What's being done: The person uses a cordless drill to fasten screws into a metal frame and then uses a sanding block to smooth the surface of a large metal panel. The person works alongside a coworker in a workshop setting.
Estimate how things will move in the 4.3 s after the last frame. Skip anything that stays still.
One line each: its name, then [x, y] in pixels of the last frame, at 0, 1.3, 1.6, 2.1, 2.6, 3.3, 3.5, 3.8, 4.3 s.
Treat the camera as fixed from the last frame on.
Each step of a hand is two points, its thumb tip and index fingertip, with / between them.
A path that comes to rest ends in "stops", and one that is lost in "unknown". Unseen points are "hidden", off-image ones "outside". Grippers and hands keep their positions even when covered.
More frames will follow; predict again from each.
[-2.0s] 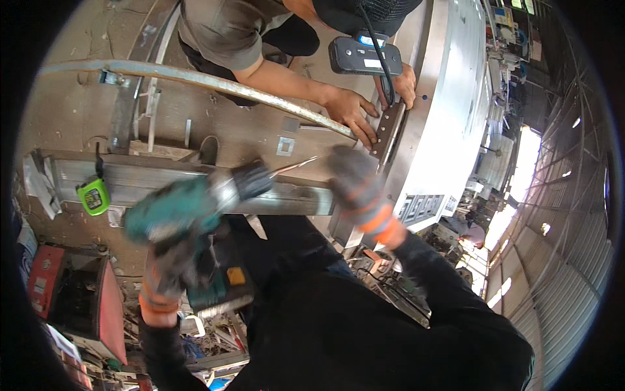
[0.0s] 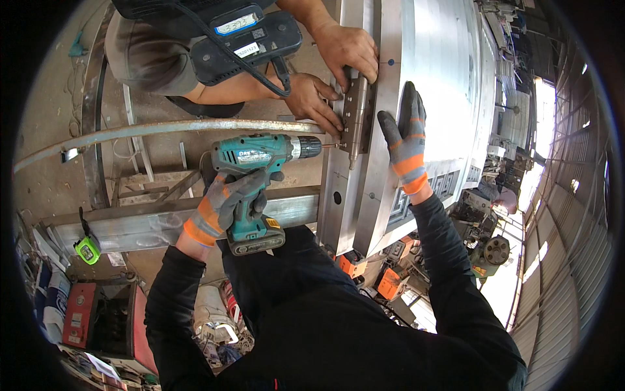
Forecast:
left hand: [252, 173]/[267, 171] [257, 171]/[269, 171] [258, 181]/[270, 173] [248, 186]/[259, 179] [251, 186]/[262, 180] [251, 190]/[265, 179] [256, 193]/[268, 182] [256, 195]/[268, 186] [257, 193]/[269, 187]
right hand: [381, 115]/[408, 86] [384, 123]/[410, 90] [383, 125]/[410, 91] [385, 127]/[410, 91] [385, 127]/[410, 93] [386, 126]/[411, 92] [390, 127]/[413, 92] stops

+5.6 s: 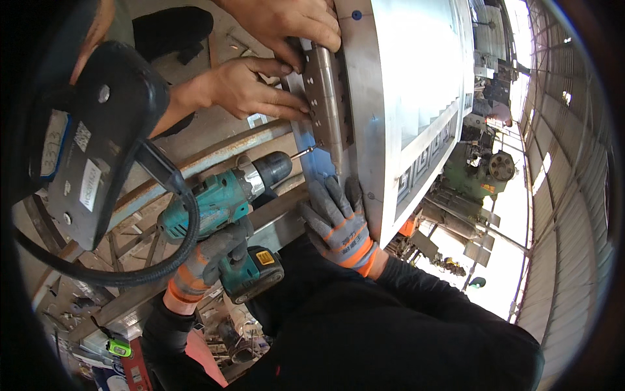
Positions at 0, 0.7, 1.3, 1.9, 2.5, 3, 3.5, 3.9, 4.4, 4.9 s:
left hand: [230, 234]/[239, 215] [226, 239]/[237, 223] [222, 238]/[236, 225] [239, 248]/[247, 225] [210, 227]/[241, 214] [216, 220]/[243, 218] [217, 222]/[247, 213] [204, 224]/[241, 213] [188, 222]/[239, 211] [194, 224]/[239, 210]

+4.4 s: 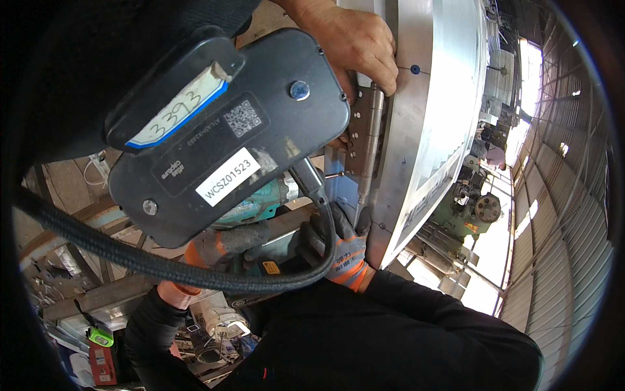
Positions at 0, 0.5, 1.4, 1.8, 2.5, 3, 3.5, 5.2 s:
teal cordless drill: [248, 212] [247, 212] [246, 208] [247, 206] [251, 209] [255, 210] [256, 208] [237, 205]
left hand: [205, 222]/[254, 219] [212, 225]/[254, 218] [205, 228]/[252, 219] [216, 228]/[254, 218] [217, 225]/[233, 211] [215, 230]/[231, 216] [219, 228]/[232, 214] [243, 228]/[254, 222]

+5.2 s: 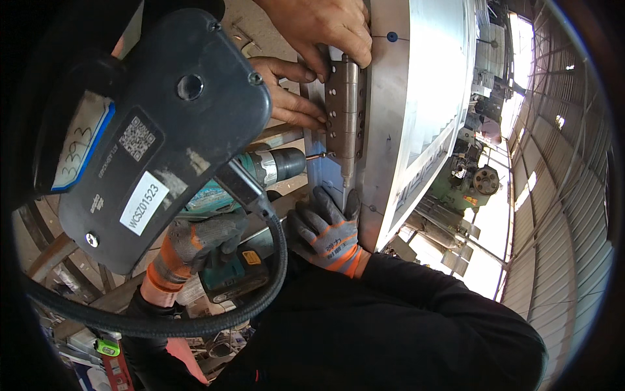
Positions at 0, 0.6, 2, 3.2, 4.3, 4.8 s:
left hand: [225, 224]/[237, 216] [219, 224]/[234, 215] [222, 225]/[237, 213] [234, 235]/[247, 217] stops

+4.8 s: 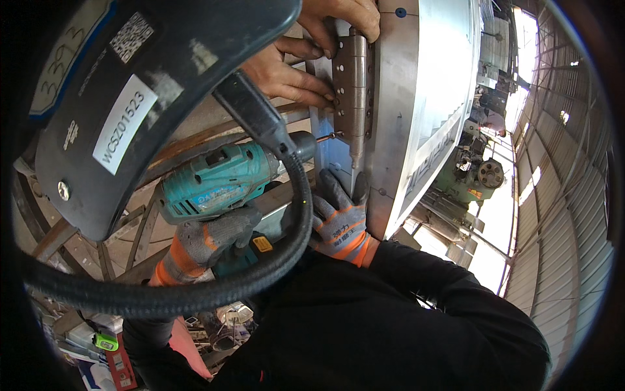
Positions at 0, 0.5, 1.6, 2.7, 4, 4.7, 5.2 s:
teal cordless drill: [220, 189] [216, 191] [216, 191] [214, 191] [215, 189] [216, 168] [219, 169]
left hand: [234, 221]/[249, 203] [233, 221]/[247, 205] [232, 222]/[244, 207] [229, 218]/[244, 205] [228, 218]/[245, 205] [211, 193]/[237, 177] [224, 187]/[249, 173]

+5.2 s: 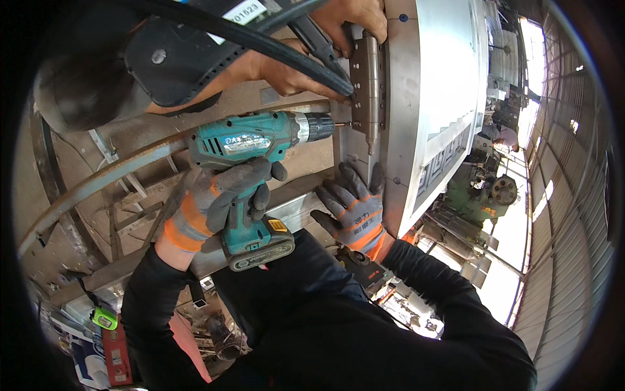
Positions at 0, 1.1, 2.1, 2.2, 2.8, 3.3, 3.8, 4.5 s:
teal cordless drill: [248, 147] [265, 178] [233, 157] [254, 122] [246, 141] [249, 137] [256, 125] [242, 146]
left hand: [253, 161]/[275, 155] [293, 206]/[298, 194] [257, 166]/[268, 177] [254, 166]/[267, 176] [256, 168]/[256, 179] [258, 164]/[260, 181] [260, 162]/[260, 178] [260, 170]/[271, 174]
right hand: [316, 214]/[319, 190] [328, 206]/[326, 185] [325, 213]/[320, 191] [325, 214]/[320, 191] stops

